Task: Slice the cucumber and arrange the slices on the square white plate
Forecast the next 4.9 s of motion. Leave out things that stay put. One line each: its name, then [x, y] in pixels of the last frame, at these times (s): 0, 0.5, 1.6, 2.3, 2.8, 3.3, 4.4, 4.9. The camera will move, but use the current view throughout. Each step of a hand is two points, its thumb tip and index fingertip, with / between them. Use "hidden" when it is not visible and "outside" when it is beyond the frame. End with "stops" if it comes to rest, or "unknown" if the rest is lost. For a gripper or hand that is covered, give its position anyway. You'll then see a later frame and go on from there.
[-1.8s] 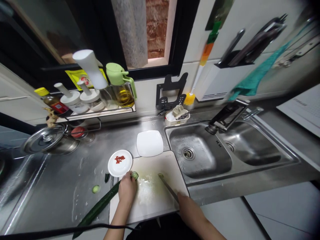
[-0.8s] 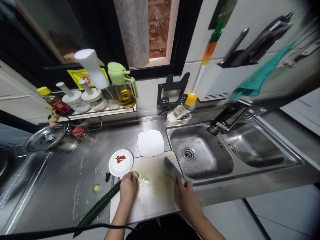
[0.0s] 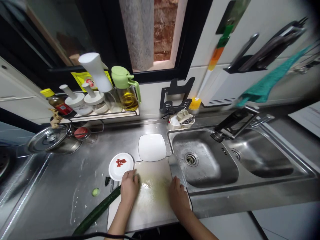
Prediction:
square white plate: [152, 147] [152, 147] [156, 179] stops
thin cucumber slice: hidden hidden hidden hidden [135, 180] [140, 180] [155, 178] [155, 165]
left hand: [135, 175]/[136, 169] [144, 156]/[140, 156] [144, 193]/[143, 189] [144, 192]/[143, 191] [131, 181]/[134, 181] [138, 181]/[138, 183] [155, 174]/[154, 173] [152, 161]/[154, 163]
right hand: [177, 190]/[173, 178] [168, 158]/[167, 154] [173, 188]/[173, 177] [172, 188]/[172, 181] [173, 189]/[172, 182] [164, 185]/[160, 176] [159, 179]/[157, 180] [159, 166]/[156, 168]

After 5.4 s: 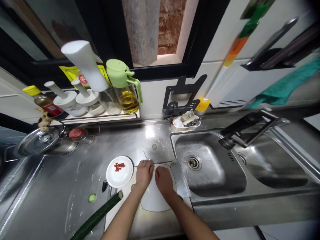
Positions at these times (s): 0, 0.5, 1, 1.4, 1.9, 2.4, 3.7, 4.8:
thin cucumber slice: hidden hidden hidden hidden hidden [135, 187] [155, 196] [153, 169]
left hand: [152, 165]/[153, 166] [151, 171]/[155, 167] [152, 173]/[156, 168] [140, 175]/[144, 169] [131, 189]/[133, 185] [131, 188]/[133, 187] [152, 190]/[153, 195] [150, 173]/[151, 172]
right hand: [158, 172]/[156, 172] [159, 178]/[156, 174] [160, 180]/[155, 174] [161, 182]/[157, 177] [160, 191]/[156, 187] [159, 193]/[154, 191] [153, 201]/[151, 201] [160, 168]/[157, 170]

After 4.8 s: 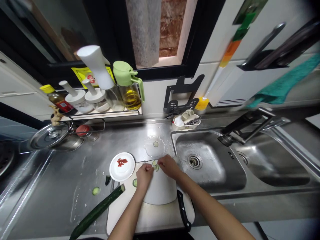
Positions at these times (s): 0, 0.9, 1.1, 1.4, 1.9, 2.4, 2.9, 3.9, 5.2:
thin cucumber slice: hidden hidden hidden hidden hidden [136, 182] [136, 183] [160, 191] [169, 178]
left hand: [151, 168]/[152, 167] [151, 167]/[152, 167] [151, 167]/[152, 169] [144, 171]/[146, 172] [133, 186]/[136, 182] [134, 186]/[136, 183] [136, 185]/[136, 187] [159, 188]/[159, 185] [163, 180]/[166, 180]
right hand: [161, 164]/[158, 166] [158, 163]/[158, 165] [159, 163]/[158, 165] [165, 166]/[163, 167] [165, 193]/[161, 196] [163, 197]/[159, 200] [158, 195]/[154, 195] [165, 192]/[163, 192] [173, 176]/[173, 178]

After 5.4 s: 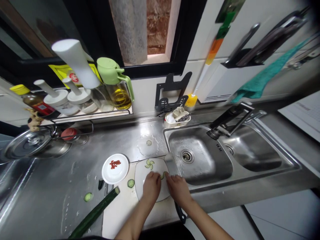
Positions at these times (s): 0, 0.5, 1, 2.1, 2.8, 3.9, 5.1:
thin cucumber slice: hidden hidden hidden [132, 184] [155, 191] [164, 175] [163, 175]
left hand: [158, 178]/[161, 178] [158, 178]/[161, 178] [132, 183]/[134, 177] [131, 186]/[132, 187] [154, 182]/[154, 188] [160, 173]/[163, 173] [160, 172]/[162, 171]
right hand: [169, 180]/[165, 174] [172, 184]/[166, 174] [168, 186]/[164, 178] [158, 192]/[153, 190] [159, 190]/[156, 191] [168, 179]/[165, 179] [167, 177]/[165, 178]

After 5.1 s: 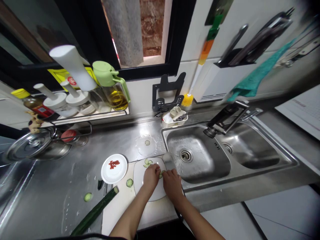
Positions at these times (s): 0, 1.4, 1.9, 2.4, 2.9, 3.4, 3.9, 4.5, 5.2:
thin cucumber slice: hidden hidden [128, 183] [138, 194] [145, 197] [148, 192] [150, 193] [150, 194] [150, 196]
left hand: [158, 171]/[160, 170] [127, 184]/[131, 180] [126, 185]/[129, 182] [139, 191]/[139, 191] [146, 185]/[146, 191] [149, 186]/[148, 184] [148, 187]/[150, 188] [148, 187]/[150, 186] [148, 187]/[150, 189]
right hand: [165, 175]/[163, 177] [160, 194]/[159, 196] [160, 196]/[158, 199] [150, 193]/[147, 188] [151, 192]/[149, 195] [155, 191]/[153, 192] [155, 191]/[154, 194] [155, 194]/[153, 196] [156, 201]/[151, 198]

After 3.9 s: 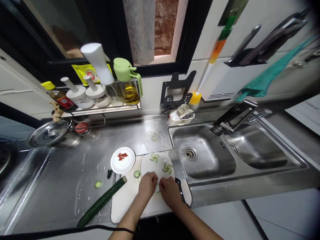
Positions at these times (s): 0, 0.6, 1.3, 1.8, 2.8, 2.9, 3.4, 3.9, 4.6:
left hand: [155, 179]/[157, 180] [155, 179]/[157, 178] [155, 179]/[157, 181] [134, 176]/[136, 171] [150, 179]/[150, 180] [154, 179]/[153, 180] [154, 175]/[156, 180] [155, 183]/[154, 182] [155, 185]/[156, 186]
right hand: [162, 183]/[161, 185] [162, 185]/[160, 188] [162, 192]/[158, 190] [163, 194]/[159, 191] [159, 182]/[156, 178] [158, 180]/[156, 180] [158, 180]/[158, 181] [162, 179]/[160, 180] [161, 179]/[160, 182]

